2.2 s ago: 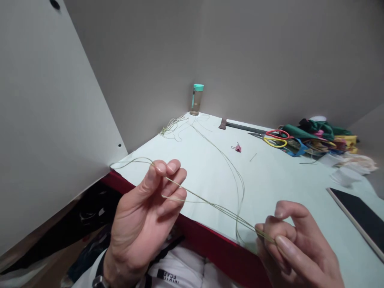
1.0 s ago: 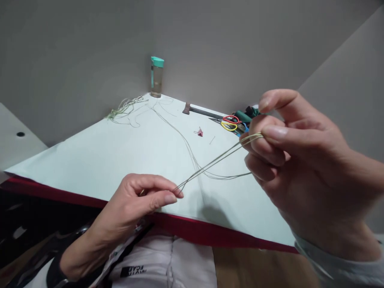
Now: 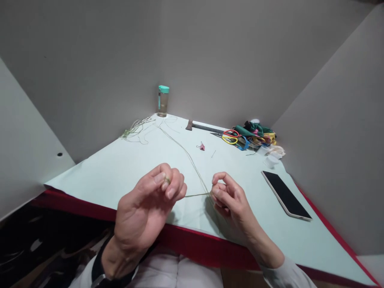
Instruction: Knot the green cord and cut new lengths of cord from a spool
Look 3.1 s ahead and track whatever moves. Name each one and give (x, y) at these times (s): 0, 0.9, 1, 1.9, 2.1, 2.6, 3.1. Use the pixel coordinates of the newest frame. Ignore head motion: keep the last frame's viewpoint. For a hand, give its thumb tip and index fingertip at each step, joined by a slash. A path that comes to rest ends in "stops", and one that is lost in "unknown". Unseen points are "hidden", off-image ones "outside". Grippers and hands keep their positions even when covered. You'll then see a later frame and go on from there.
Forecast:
green cord: (199, 194) (213, 197) (213, 196) (238, 211) (239, 209) (239, 212) (245, 213)
left hand: (169, 172)/(164, 192) (205, 184)/(203, 168) (205, 186)/(204, 173) (230, 213)/(244, 185) (233, 216)/(252, 189) (225, 208)/(231, 198) (221, 206)/(231, 198)
right hand: (210, 185)/(216, 185) (213, 191)/(214, 191) (212, 190)/(211, 191) (246, 227)/(244, 214) (243, 224)/(236, 218) (250, 217)/(245, 216) (252, 210)/(253, 218)

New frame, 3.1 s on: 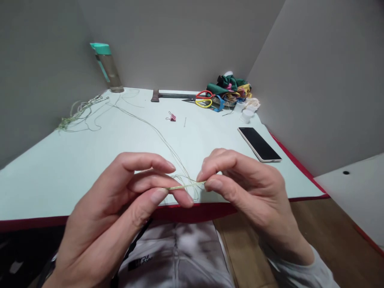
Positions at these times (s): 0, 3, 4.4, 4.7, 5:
green cord: (191, 184) (137, 95) (116, 81) stops
red and yellow scissors: (200, 99) (194, 98) (154, 79) (154, 84) (155, 89)
left hand: (164, 183)/(170, 171) (124, 90)/(135, 114) (107, 85)/(117, 95) stops
right hand: (199, 177)/(200, 187) (195, 104)/(195, 99) (159, 86)/(150, 102) unknown

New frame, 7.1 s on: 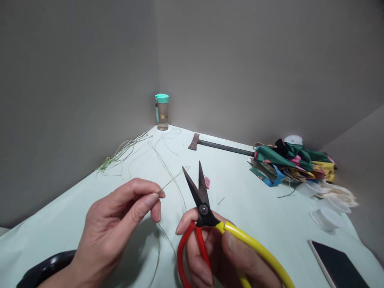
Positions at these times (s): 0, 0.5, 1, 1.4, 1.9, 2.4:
green cord: (164, 187) (165, 190) (157, 178) (162, 179) (169, 188) (175, 201)
red and yellow scissors: (206, 218) (211, 202) (205, 221) (204, 218) (205, 214) (208, 208)
left hand: (153, 195)/(161, 197) (151, 196)/(160, 200) (155, 182)/(157, 188) (163, 186)/(161, 189) (158, 194)/(165, 196) (161, 195)/(166, 201)
right hand: (221, 225)/(179, 233) (225, 203)/(185, 212) (225, 223)/(176, 240) (219, 219)/(178, 234) (221, 213)/(180, 231) (219, 208)/(185, 219)

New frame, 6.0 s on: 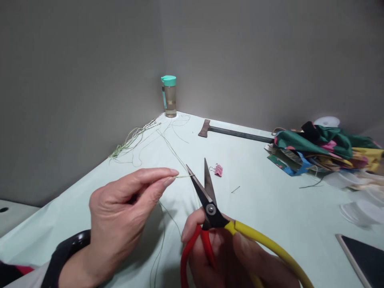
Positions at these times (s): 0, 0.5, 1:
green cord: (179, 177) (188, 177) hidden
red and yellow scissors: (214, 218) (216, 213) (239, 169)
left hand: (165, 176)/(175, 176) (172, 183)/(183, 185) unknown
right hand: (237, 229)/(191, 237) (239, 235)/(200, 237) (218, 169)/(229, 165)

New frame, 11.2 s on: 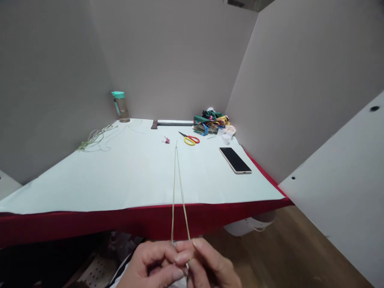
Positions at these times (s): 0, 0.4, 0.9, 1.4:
green cord: (173, 202) (173, 137) (169, 115) (188, 114)
left hand: (183, 265)/(185, 279) (134, 95)/(136, 101) (161, 105)/(159, 106) (192, 109)/(194, 115)
right hand: (193, 252)/(200, 240) (197, 107)/(195, 95) (183, 99)/(183, 92) (189, 104)/(188, 91)

